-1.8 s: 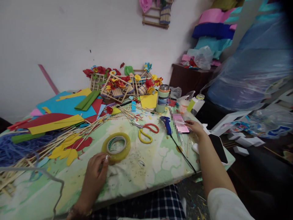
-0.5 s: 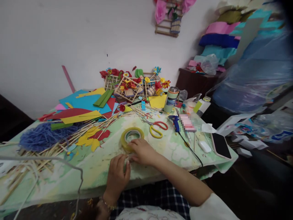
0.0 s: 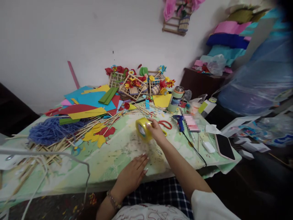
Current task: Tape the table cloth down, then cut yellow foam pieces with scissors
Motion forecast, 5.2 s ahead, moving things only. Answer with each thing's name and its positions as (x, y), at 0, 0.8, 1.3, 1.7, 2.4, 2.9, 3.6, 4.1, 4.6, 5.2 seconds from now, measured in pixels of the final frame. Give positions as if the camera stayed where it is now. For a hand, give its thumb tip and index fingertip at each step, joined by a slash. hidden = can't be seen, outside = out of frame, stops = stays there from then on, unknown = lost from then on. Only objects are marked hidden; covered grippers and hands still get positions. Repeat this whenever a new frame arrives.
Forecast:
roll of yellowish clear tape: (144, 129) (149, 130) (145, 124) (150, 124) (141, 132) (150, 156) (163, 188) (152, 166) (192, 154) (186, 138)
left hand: (145, 171)/(149, 160) (147, 173)/(150, 161) (148, 172)/(150, 160) (147, 173)/(149, 163) (136, 168)/(140, 158) (129, 162)/(127, 152) (129, 163)/(129, 151) (130, 164)/(130, 152) stops
right hand: (145, 125)/(145, 121) (146, 134)/(145, 122) (142, 125)/(143, 115) (148, 117)/(150, 112) (139, 128)/(142, 120) (156, 171)/(156, 152) (168, 202)/(167, 187) (156, 175)/(158, 156) (194, 155)/(202, 148) (186, 137)/(192, 131)

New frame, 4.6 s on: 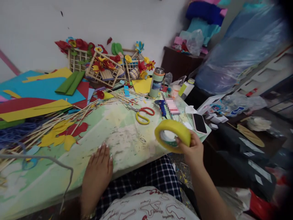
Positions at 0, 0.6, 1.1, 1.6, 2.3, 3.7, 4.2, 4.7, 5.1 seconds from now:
roll of yellowish clear tape: (173, 136) (167, 121) (166, 120) (172, 127) (162, 113) hidden (160, 121) (157, 118) (142, 108)
scissors with red and yellow handles: (142, 114) (142, 114) (141, 111) (143, 109) (130, 98) (136, 96) (136, 96) (133, 95) (131, 99)
left hand: (111, 159)/(109, 147) (110, 161)/(109, 148) (147, 125)/(146, 121) (148, 117)/(146, 119) (130, 88)/(130, 93) (137, 90)/(134, 94) (139, 92)/(136, 96) stops
right hand: (175, 138)/(182, 129) (167, 121)/(173, 114) (167, 121)/(171, 113) (171, 134)/(180, 125) (162, 114)/(166, 105) (139, 100)/(140, 99) (163, 132)/(167, 118) (159, 133)/(162, 117) (137, 98)/(136, 98)

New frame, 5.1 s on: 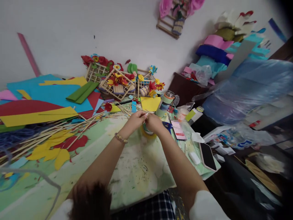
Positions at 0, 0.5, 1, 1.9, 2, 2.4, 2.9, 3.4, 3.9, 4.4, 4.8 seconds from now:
roll of yellowish clear tape: (148, 129) (164, 147) (163, 145) (156, 136) (153, 133) (151, 123) (150, 122) (164, 150) (151, 132) (152, 128) (170, 152)
scissors with red and yellow handles: (139, 118) (136, 121) (133, 125) (124, 128) stops
left hand: (148, 116)/(146, 118) (147, 115)/(145, 118) (136, 139)/(134, 141) (167, 199)/(164, 170) (167, 202)/(164, 171) (166, 202)/(164, 171) (166, 201)/(164, 171) stops
right hand: (145, 119)/(144, 118) (165, 163)/(170, 147) (165, 161)/(170, 144) (160, 141)/(157, 128) (154, 132)/(150, 123) (142, 109)/(143, 109) (143, 106)/(145, 108) (167, 180)/(172, 162) (150, 127)/(150, 119) (152, 120)/(148, 116) (186, 180)/(189, 165)

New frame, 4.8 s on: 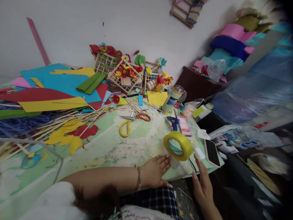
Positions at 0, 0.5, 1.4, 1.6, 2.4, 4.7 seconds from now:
roll of yellowish clear tape: (178, 146) (166, 132) (167, 122) (166, 122) (203, 90) (85, 86)
left hand: (172, 189)/(171, 164) (172, 189)/(171, 165) (171, 188)/(171, 165) (171, 188)/(171, 164) (172, 184)/(172, 163) (85, 78)/(75, 72)
right hand: (192, 174)/(196, 159) (176, 144)/(180, 130) (157, 127)/(157, 118) (164, 133)/(162, 123) (203, 95)/(203, 90) (172, 131)/(177, 126)

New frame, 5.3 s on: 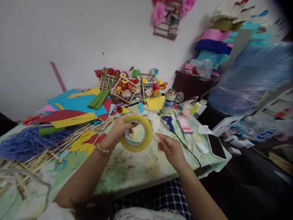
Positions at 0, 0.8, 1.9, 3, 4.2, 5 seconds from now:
roll of yellowish clear tape: (136, 133) (148, 173) (164, 198) (137, 190) (152, 133) (155, 132)
left hand: (139, 126)/(136, 121) (147, 166)/(153, 151) (162, 183)/(164, 163) (130, 204)/(141, 174) (158, 135)/(160, 133) (159, 134)/(160, 132)
right hand: (156, 140)/(153, 134) (157, 162)/(157, 171) (192, 163)/(183, 173) (205, 184)/(199, 180) (170, 135)/(168, 136) (171, 130)/(169, 126)

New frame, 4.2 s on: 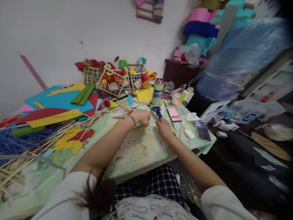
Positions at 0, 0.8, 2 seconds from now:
right hand: (159, 125)/(156, 126) (159, 119)/(156, 116) (160, 122)/(156, 122)

